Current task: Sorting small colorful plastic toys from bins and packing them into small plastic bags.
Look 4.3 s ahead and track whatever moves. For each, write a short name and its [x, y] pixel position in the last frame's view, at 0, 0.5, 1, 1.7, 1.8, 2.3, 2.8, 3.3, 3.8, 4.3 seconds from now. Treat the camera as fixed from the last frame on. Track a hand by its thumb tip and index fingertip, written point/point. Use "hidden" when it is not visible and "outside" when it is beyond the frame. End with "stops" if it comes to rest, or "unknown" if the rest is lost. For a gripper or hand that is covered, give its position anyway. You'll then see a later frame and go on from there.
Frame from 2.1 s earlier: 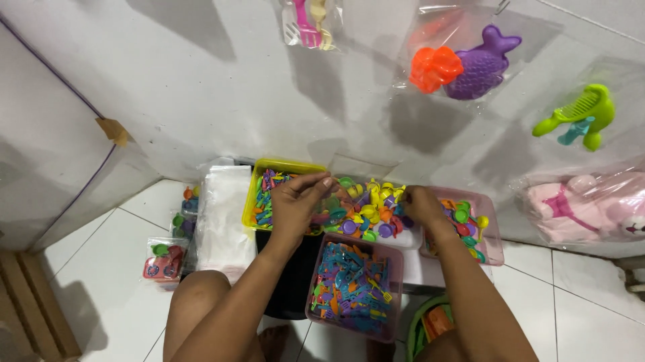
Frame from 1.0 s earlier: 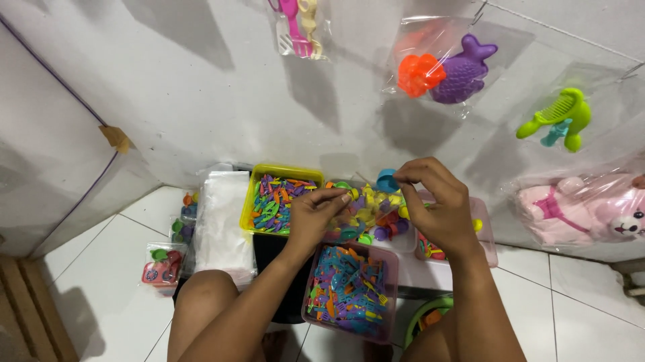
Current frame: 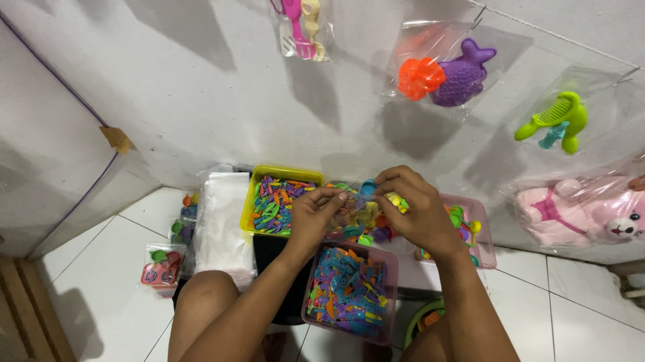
clear plastic bag with red toy stove: [355, 211] [355, 212] [346, 206] [357, 185] [357, 185] [361, 185] [361, 185] [365, 185] [370, 188] [370, 188]
small blue toy cup: [368, 188] [362, 219] [350, 211] [359, 188] [355, 188] [353, 191] [350, 194] [353, 198] [360, 197] [359, 196]
left hand: [345, 196]/[345, 190] [343, 193]/[345, 190] [333, 184]/[336, 181] [356, 222]/[352, 201] [352, 222]/[348, 202] [358, 220]/[353, 205] [357, 221]/[355, 197] [361, 221]/[358, 197] [355, 216]/[357, 199] [358, 215]/[356, 197]
right hand: [377, 199]/[376, 196] [378, 193]/[383, 191] [353, 219]/[356, 202] [368, 188]/[372, 179] [368, 188]/[371, 185] [360, 199]/[364, 182] [359, 196]/[363, 189] [360, 196]/[364, 185] [366, 191]/[369, 180] [366, 189]/[368, 178]

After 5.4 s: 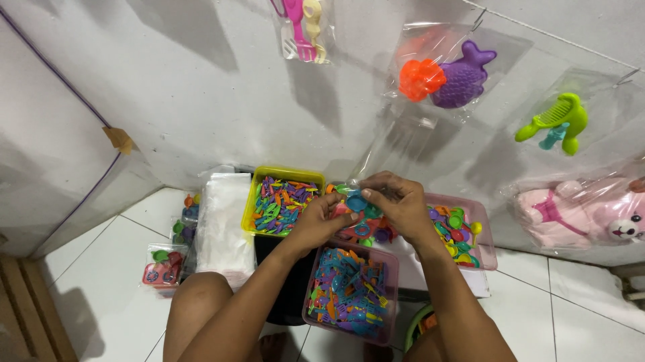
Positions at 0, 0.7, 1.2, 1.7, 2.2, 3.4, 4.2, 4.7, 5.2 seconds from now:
clear plastic bag with red toy stove: [369, 191] [369, 190] [367, 191] [366, 191] [370, 191] [370, 203] [368, 209] [360, 209] [355, 210]
small blue toy cup: [356, 201] [355, 202] [354, 202] [354, 205] [353, 208] [353, 212] [355, 210] [346, 209] [340, 207]
left hand: [362, 218]/[360, 206] [360, 218]/[359, 200] [358, 223]/[358, 206] [357, 223]/[358, 211] [358, 226]/[360, 214] [361, 225]/[363, 218] [360, 217]/[354, 221] [359, 214]/[362, 205] [353, 210]/[359, 202]
right hand: [361, 194]/[362, 186] [365, 188]/[370, 176] [359, 203]/[364, 189] [356, 200]/[358, 190] [353, 203]/[359, 189] [380, 181]/[387, 180] [413, 170]/[418, 174] [393, 183]/[397, 184] [372, 204]/[376, 194]

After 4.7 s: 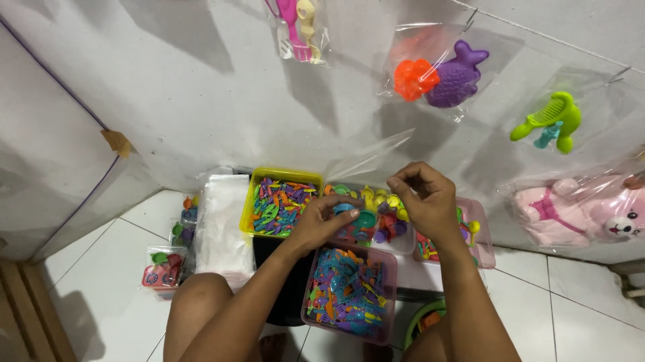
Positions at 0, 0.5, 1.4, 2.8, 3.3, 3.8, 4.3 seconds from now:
clear plastic bag with red toy stove: [358, 209] [353, 210] [348, 200] [350, 201] [347, 199] [361, 211] [354, 194]
small blue toy cup: [344, 209] [338, 207] [338, 197] [341, 197] [337, 194] [351, 204] [344, 184]
left hand: [357, 214]/[360, 205] [351, 210]/[357, 202] [335, 187]/[333, 180] [331, 193]/[331, 177] [328, 185]/[325, 182] [351, 203]/[340, 179] [352, 205]/[340, 182]
right hand: [390, 183]/[394, 184] [370, 204]/[374, 194] [371, 187]/[369, 181] [371, 188]/[372, 179] [370, 186]/[371, 183] [381, 183]/[383, 182] [363, 214]/[377, 168]

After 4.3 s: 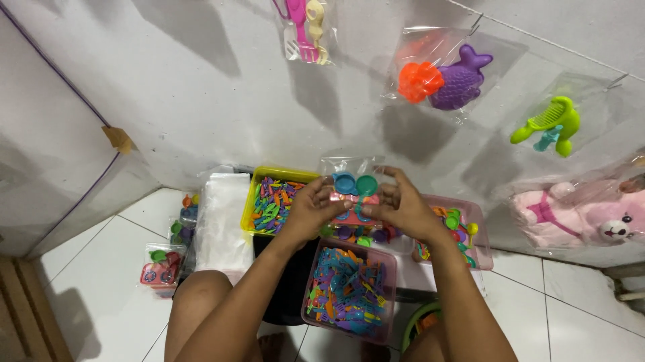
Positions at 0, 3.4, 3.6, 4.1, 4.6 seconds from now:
clear plastic bag with red toy stove: [354, 194] [148, 215] [177, 234] stops
small blue toy cup: [345, 184] [156, 214] hidden hidden hidden
empty clear plastic bag: hidden [238, 227] [238, 227] [232, 228] [218, 230]
left hand: [352, 205]/[340, 183] [212, 230]/[199, 225] [217, 232]/[206, 229] [211, 237]/[209, 236] [194, 220]/[194, 220]
right hand: [363, 214]/[377, 170] [423, 168]/[406, 176] [419, 168]/[401, 174] [398, 192]/[392, 200] [387, 196]/[384, 197]

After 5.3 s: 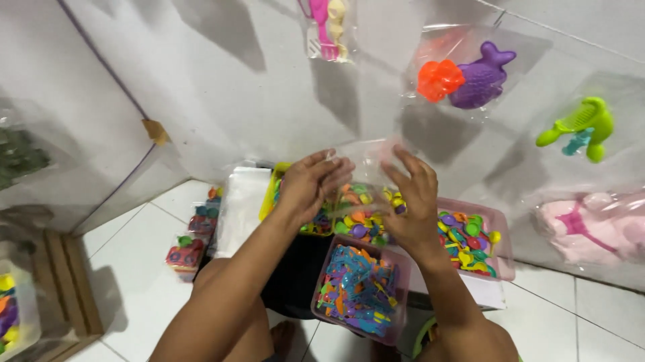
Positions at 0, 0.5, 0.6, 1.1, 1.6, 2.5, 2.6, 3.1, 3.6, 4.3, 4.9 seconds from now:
empty clear plastic bag: [363, 176] [378, 209] [379, 212] [373, 204] [388, 213] [406, 195] [411, 196] [426, 209] [433, 215] [416, 198] [403, 193]
green plastic basin of toys: [427, 336] [427, 336] [427, 336] [427, 336] [427, 336] outside outside [471, 341] stops
left hand: [334, 160]/[331, 152] [377, 249]/[375, 179] [375, 219]/[376, 189] [357, 191]/[359, 187] [374, 200]/[372, 194] [405, 188]/[407, 182] [409, 190]/[412, 183] [424, 208]/[425, 201] [424, 209]/[423, 199] [400, 197]/[402, 187] [391, 190]/[391, 179]
right hand: [367, 192]/[381, 163] [398, 199]/[393, 202] [392, 199]/[389, 205] [384, 196]/[386, 192] [424, 187]/[416, 193] [527, 337]/[523, 333] [514, 339]/[511, 338] [479, 359]/[486, 351] [457, 344]/[463, 343] unknown

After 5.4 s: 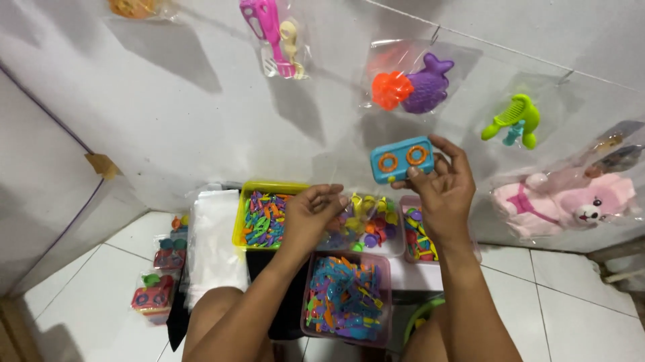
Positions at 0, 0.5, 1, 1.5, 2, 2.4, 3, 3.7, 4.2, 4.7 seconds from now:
empty clear plastic bag: [351, 206] [360, 216] [363, 222] [362, 228] [365, 231] [366, 232] [363, 236] [357, 237] [349, 231] [347, 232]
blue toy stove with orange burners: [402, 160] [388, 183] [376, 190] [370, 198] [371, 204] [371, 208] [367, 216] [365, 216] [353, 202] [349, 207]
left hand: [347, 201]/[340, 188] [357, 217]/[352, 203] [350, 216]/[353, 211] [350, 218]/[350, 213] [352, 219]/[355, 215] [353, 217]/[356, 212] [355, 221]/[357, 213] [354, 222]/[354, 210] [342, 206]/[341, 196] [334, 198]/[337, 197]
right hand: [412, 167]/[435, 137] [395, 188]/[410, 162] [384, 191]/[390, 165] [378, 198]/[381, 174] [377, 203]/[379, 178] [377, 205]/[376, 181] [372, 211]/[364, 192] [362, 211]/[359, 195] [360, 212]/[362, 188] [356, 211]/[355, 195]

